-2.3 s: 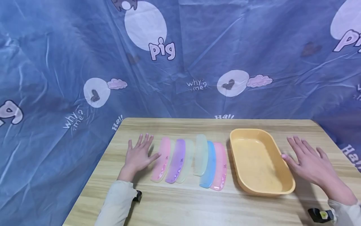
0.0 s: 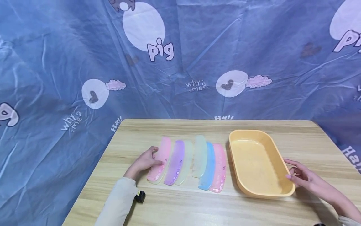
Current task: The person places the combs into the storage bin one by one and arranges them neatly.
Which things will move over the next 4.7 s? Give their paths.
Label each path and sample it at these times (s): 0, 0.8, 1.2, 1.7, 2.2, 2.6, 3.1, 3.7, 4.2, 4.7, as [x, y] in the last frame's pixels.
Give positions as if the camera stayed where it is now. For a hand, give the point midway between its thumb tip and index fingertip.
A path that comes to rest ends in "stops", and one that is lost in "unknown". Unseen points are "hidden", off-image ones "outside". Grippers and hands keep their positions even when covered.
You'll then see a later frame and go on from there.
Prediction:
pink comb: [160, 159] [163, 157] [168, 156] [181, 154] [199, 152] [216, 151] [234, 150] [249, 154] [254, 154] [266, 156]
left hand: [163, 157] [164, 153] [169, 152] [182, 151] [200, 148] [217, 147] [235, 146] [249, 151] [255, 151] [266, 154]

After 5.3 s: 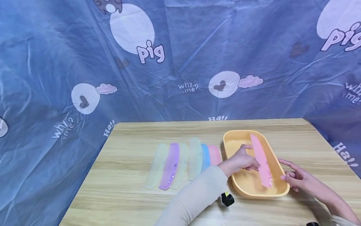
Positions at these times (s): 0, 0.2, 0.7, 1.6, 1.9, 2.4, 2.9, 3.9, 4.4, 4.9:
pink comb: [262, 160] [261, 162] [261, 164] [255, 165] stops
left hand: [262, 158] [263, 159] [264, 161] [265, 156] [262, 155] [252, 150] [239, 145] [190, 138] [173, 138] [166, 143]

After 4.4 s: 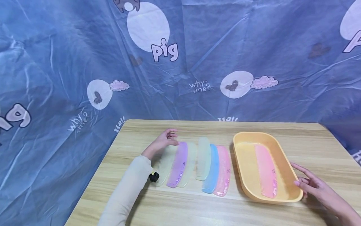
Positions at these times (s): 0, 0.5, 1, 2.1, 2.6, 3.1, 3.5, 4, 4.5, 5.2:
pale green translucent comb: [165, 164] [165, 164] [165, 164] [165, 164] [164, 163] [165, 163] [166, 162] [175, 156] [197, 146] [221, 144]
left hand: [182, 138] [174, 142] [172, 145] [173, 146] [171, 146] [173, 144] [173, 142] [179, 135] [197, 124] [220, 121]

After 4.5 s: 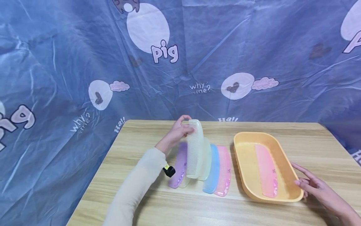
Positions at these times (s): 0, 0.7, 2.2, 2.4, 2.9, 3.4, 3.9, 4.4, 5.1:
pale green translucent comb: [195, 149] [220, 148] [252, 160] [253, 161] [249, 163] [249, 165] [252, 171] stops
left hand: [196, 126] [220, 124] [250, 135] [252, 136] [252, 140] [248, 142] [246, 144] [246, 143] [233, 138]

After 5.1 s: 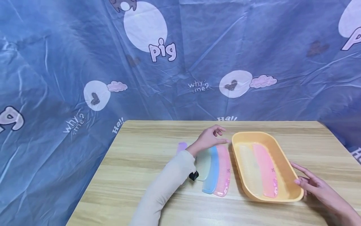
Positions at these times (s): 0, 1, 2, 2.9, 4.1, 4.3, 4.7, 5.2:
purple comb: [182, 148] [182, 148] [182, 148] [176, 168] [178, 167] [178, 168] [178, 167] [181, 167]
left hand: [231, 137] [199, 136] [184, 145] [185, 148] [182, 149] [181, 148] [180, 145] [183, 139]

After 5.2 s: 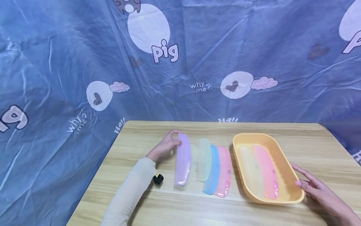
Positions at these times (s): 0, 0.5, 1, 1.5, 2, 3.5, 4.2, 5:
purple comb: [183, 160] [192, 156] [209, 148] [231, 149] [245, 155] [250, 163] [253, 172] [253, 172]
left hand: [184, 140] [194, 135] [209, 125] [231, 126] [243, 131] [249, 141] [245, 141] [228, 136]

